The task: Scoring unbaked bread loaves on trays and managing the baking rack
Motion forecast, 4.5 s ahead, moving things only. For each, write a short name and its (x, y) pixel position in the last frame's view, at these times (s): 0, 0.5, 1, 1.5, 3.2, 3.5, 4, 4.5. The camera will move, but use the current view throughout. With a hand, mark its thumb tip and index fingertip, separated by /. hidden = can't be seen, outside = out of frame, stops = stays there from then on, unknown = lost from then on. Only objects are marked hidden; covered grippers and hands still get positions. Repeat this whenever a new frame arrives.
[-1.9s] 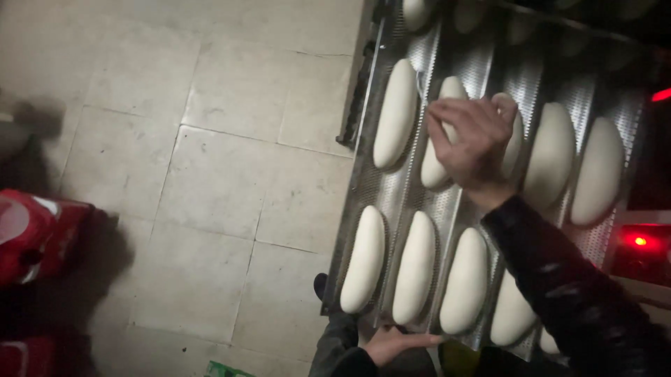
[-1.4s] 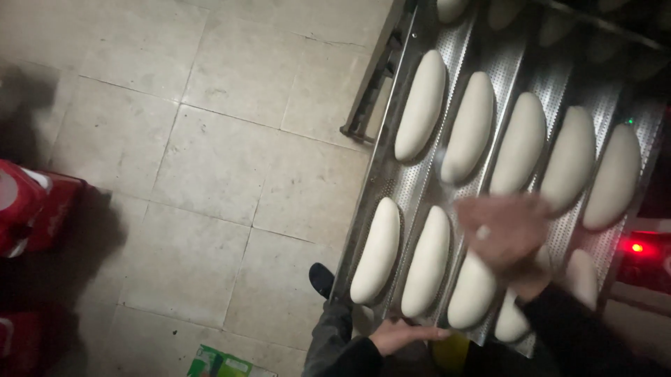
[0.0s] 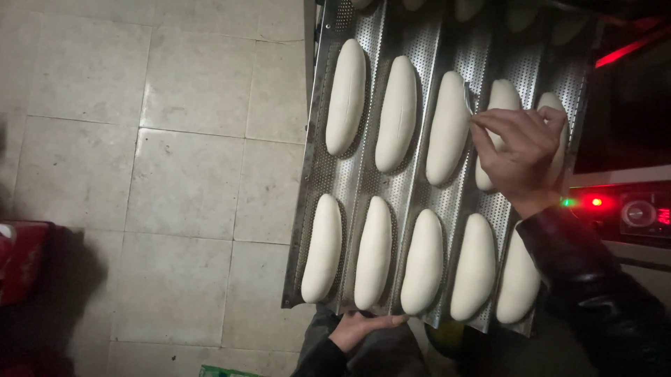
thin metal scoring blade: (469, 103) (470, 101) (519, 110) (543, 170) (397, 171) (406, 151) (468, 147) (520, 179)
perforated metal tray of loaves: (446, 136) (444, 131) (436, 127) (424, 126) (461, 61) (462, 60) (459, 63) (460, 66)
left hand: (402, 319)/(397, 292) (395, 319)/(390, 289) (380, 311)/(372, 286) (370, 311)/(368, 292) (426, 237)/(431, 222) (423, 240)/(427, 224) (422, 248)/(426, 231) (419, 240)/(424, 235)
right hand: (474, 117)/(475, 123) (469, 120)/(471, 128) (519, 128)/(521, 136) (547, 196)/(548, 202) (404, 193)/(414, 201) (408, 180)/(413, 190) (471, 165)/(476, 171) (528, 204)/(536, 220)

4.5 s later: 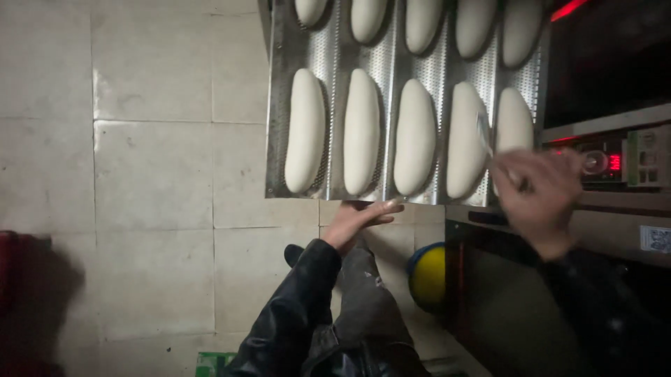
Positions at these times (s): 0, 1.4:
thin metal scoring blade: (484, 138) (559, 202)
perforated metal tray of loaves: (419, 26) (419, 4)
left hand: (391, 207)/(398, 202) (378, 175)/(377, 179)
right hand: (492, 162)/(500, 177) (570, 233)/(575, 238)

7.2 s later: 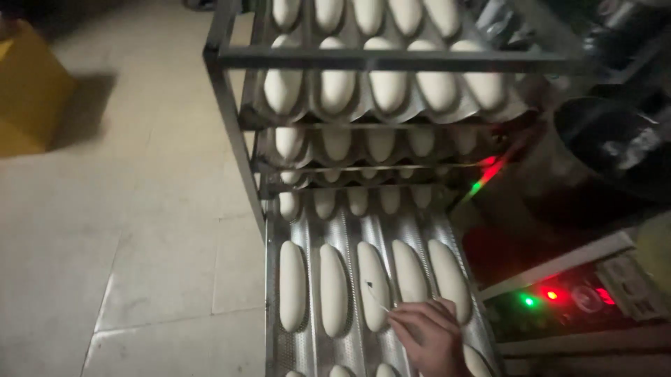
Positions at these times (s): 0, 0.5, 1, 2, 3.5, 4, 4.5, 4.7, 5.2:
thin metal scoring blade: (377, 298) (335, 293) (296, 287) (331, 309) (416, 278) (455, 278) (463, 347) (425, 300) (340, 229)
perforated metal tray of loaves: hidden hidden (374, 310) (364, 305) (368, 295) (364, 290) (359, 259) (373, 234) (359, 218)
right hand: (390, 317)/(390, 318) (358, 293)/(368, 296) (303, 301)/(306, 306) (341, 327)/(343, 330) (422, 296)/(426, 303) (460, 290)/(465, 292) (474, 372)/outside (435, 321)/(440, 319) (352, 240)/(352, 237)

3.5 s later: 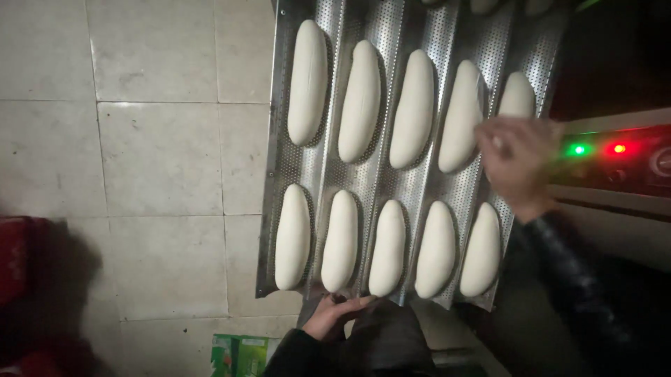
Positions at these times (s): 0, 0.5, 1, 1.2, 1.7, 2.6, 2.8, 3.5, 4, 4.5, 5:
thin metal scoring blade: (481, 103) (533, 110) (513, 192) (494, 136) (401, 7) (324, 39) (378, 44) (437, 32) (453, 124) (500, 26) (561, 15)
perforated metal tray of loaves: (411, 115) (406, 107) (412, 64) (442, 27) outside (428, 11) stops
left hand: (370, 299)/(371, 285) (353, 297)/(357, 291) (360, 264)/(363, 255) (386, 174)/(392, 172) (395, 112)/(382, 104) (301, 162)/(315, 168) (308, 157)/(317, 168) (350, 123)/(354, 114) (379, 107)/(378, 103) (391, 106)/(389, 106) (396, 102)/(392, 111)
right hand: (479, 126)/(482, 136) (533, 126)/(538, 130) (515, 218)/(517, 223) (497, 162)/(508, 163) (414, 30)/(417, 26) (338, 67)/(349, 90) (387, 75)/(395, 75) (451, 57)/(451, 72) (466, 153)/(467, 160) (502, 55)/(506, 62) (565, 22)/(565, 31)

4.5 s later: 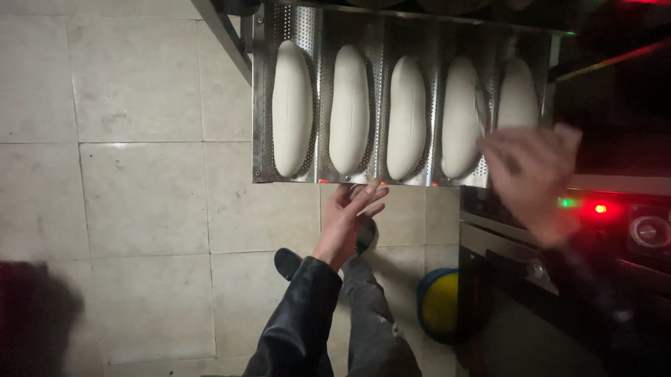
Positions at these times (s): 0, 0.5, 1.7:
thin metal scoring blade: (481, 115) (543, 107) (482, 211)
left hand: (373, 188)/(372, 183) (378, 183)/(375, 188) (356, 76)/(353, 76)
right hand: (485, 144)/(488, 152) (547, 113)/(548, 124) (493, 232)/(500, 228)

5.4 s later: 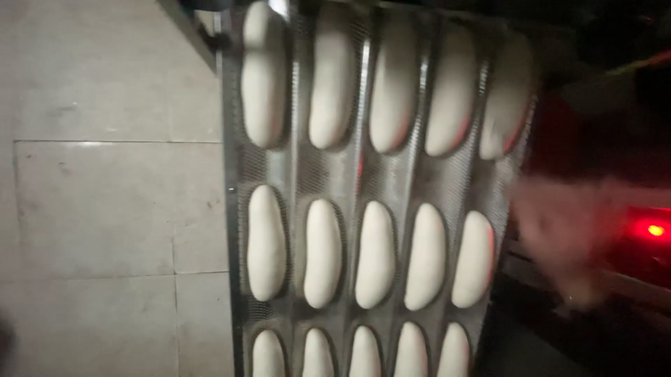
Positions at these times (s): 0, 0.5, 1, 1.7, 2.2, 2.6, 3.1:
thin metal scoring blade: hidden hidden (302, 163) (279, 137) (347, 177) (353, 261) (396, 217)
perforated metal tray of loaves: hidden hidden (417, 160) (407, 171) (411, 154) (408, 169) (401, 171)
right hand: (572, 191)/(563, 199) (520, 219)/(515, 217) (324, 199)/(329, 200) (289, 145)/(290, 148) (358, 222)/(357, 217) (376, 294)/(370, 290) (404, 260)/(420, 285)

